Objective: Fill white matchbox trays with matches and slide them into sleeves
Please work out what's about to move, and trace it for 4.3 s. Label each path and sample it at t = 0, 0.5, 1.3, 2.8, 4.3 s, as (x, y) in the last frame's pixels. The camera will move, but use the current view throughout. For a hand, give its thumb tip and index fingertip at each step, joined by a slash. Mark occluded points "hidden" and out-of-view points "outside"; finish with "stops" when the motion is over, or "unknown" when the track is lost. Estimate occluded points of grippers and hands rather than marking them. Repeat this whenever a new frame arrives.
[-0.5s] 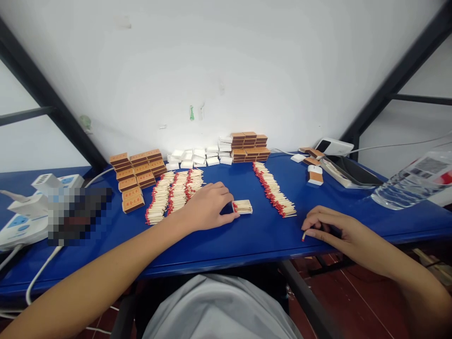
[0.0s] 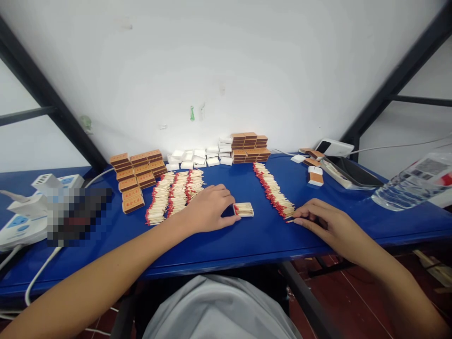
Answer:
small bunch of red-tipped matches: (292, 220) (289, 220) (289, 215) (246, 211) hidden
right hand: (295, 219)/(293, 220) (291, 217)/(292, 223) (293, 211)/(291, 215) (249, 207)/(248, 213) (292, 212)/(289, 214)

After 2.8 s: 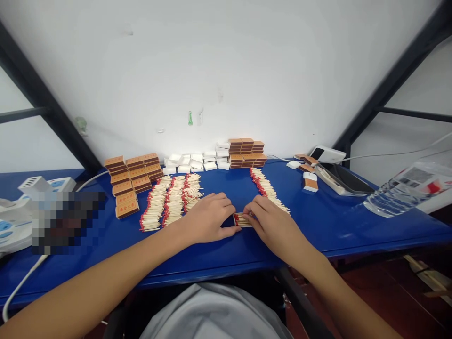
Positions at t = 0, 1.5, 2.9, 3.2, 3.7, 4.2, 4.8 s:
small bunch of red-tipped matches: hidden (286, 219) (286, 220) (287, 220) (287, 221) (282, 221) (245, 216)
right hand: (246, 212)/(246, 219) (289, 218)/(285, 220) (291, 218)/(291, 221) (295, 218)/(296, 222) (294, 216)/(296, 223) (285, 218)/(289, 225) (256, 212)/(254, 216)

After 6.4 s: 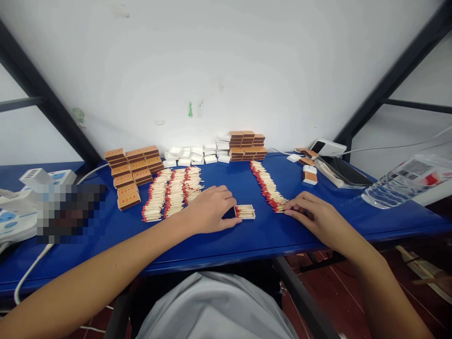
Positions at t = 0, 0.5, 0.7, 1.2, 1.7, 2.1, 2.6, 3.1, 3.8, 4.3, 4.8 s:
white matchbox tray: (245, 212) (245, 212) (246, 213) (245, 213) (245, 213) (245, 213) (246, 213) (244, 213) (246, 214) (244, 211) (236, 205)
small bunch of red-tipped matches: (281, 211) (281, 211) (277, 208) (245, 210) (246, 211) (246, 211) (246, 209) hidden hidden hidden hidden
left hand: (240, 220)/(232, 210) (240, 220)/(232, 210) (241, 220)/(233, 211) (241, 221)/(233, 211) (241, 221)/(232, 211) (241, 221)/(232, 212) (242, 221)/(233, 212) (241, 221)/(233, 213) (242, 222)/(233, 211) (240, 220)/(232, 209) (232, 212)/(225, 203)
right hand: (286, 211)/(282, 212) (285, 209)/(287, 214) (281, 207)/(283, 212) (255, 211)/(252, 215) (257, 210)/(256, 216) (255, 210)/(254, 215) (255, 207)/(255, 212) (249, 216)/(235, 218) (257, 214)/(240, 213) (259, 205)/(244, 201) (266, 148)/(273, 152)

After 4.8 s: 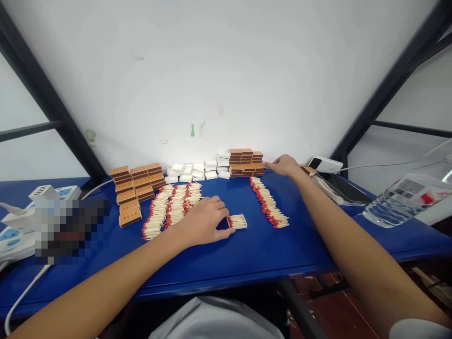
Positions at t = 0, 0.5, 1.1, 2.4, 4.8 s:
white matchbox tray: (237, 222) (234, 216) (213, 183) (218, 181) hidden
orange matchbox sleeve: (260, 166) (260, 167) (233, 177) (231, 176) (122, 169)
left hand: (233, 230)/(226, 220) (231, 222)/(225, 216) (213, 190)/(204, 190) (218, 188)/(213, 186) (140, 170)/(128, 167)
right hand: (265, 165)/(272, 169) (260, 166)/(268, 171) (235, 171)/(244, 180) (233, 171)/(232, 179) (230, 180)/(230, 192)

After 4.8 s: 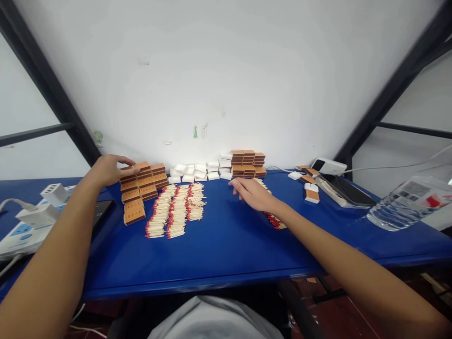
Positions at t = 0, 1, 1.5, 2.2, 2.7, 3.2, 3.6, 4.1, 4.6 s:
white matchbox tray: hidden hidden hidden (211, 177) (242, 206) (243, 210) (239, 226) stops
left hand: (144, 170)/(133, 167) (141, 175)/(134, 163) (145, 166)/(132, 155) (196, 184)/(193, 187) (231, 224)/(232, 209) (240, 231)/(240, 219) (236, 232)/(236, 226) stops
right hand: (231, 180)/(231, 192) (231, 182)/(233, 193) (227, 186)/(229, 193) (208, 168)/(209, 168) (241, 199)/(242, 204) (289, 228)/(290, 227) (285, 225)/(288, 230) stops

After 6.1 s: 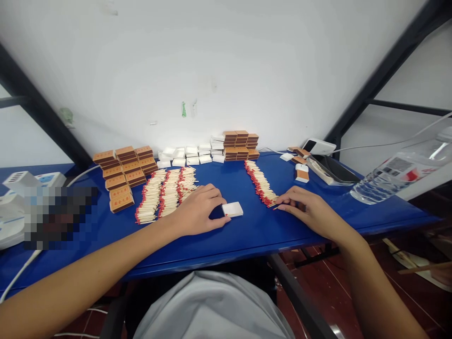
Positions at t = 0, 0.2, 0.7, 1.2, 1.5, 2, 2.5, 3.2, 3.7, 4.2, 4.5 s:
red-tipped match: (275, 205) (274, 206) (249, 208) (234, 215) (235, 217) (232, 221) (231, 221) (234, 219) stops
right hand: (278, 206)/(274, 206) (276, 204)/(276, 208) (254, 206)/(255, 211) (245, 205)/(245, 208) (249, 209)/(247, 212) (232, 218)/(234, 223) (232, 220)/(235, 225) (281, 205)/(280, 207) (278, 203)/(281, 210) (280, 200)/(282, 205) (283, 199)/(284, 206)

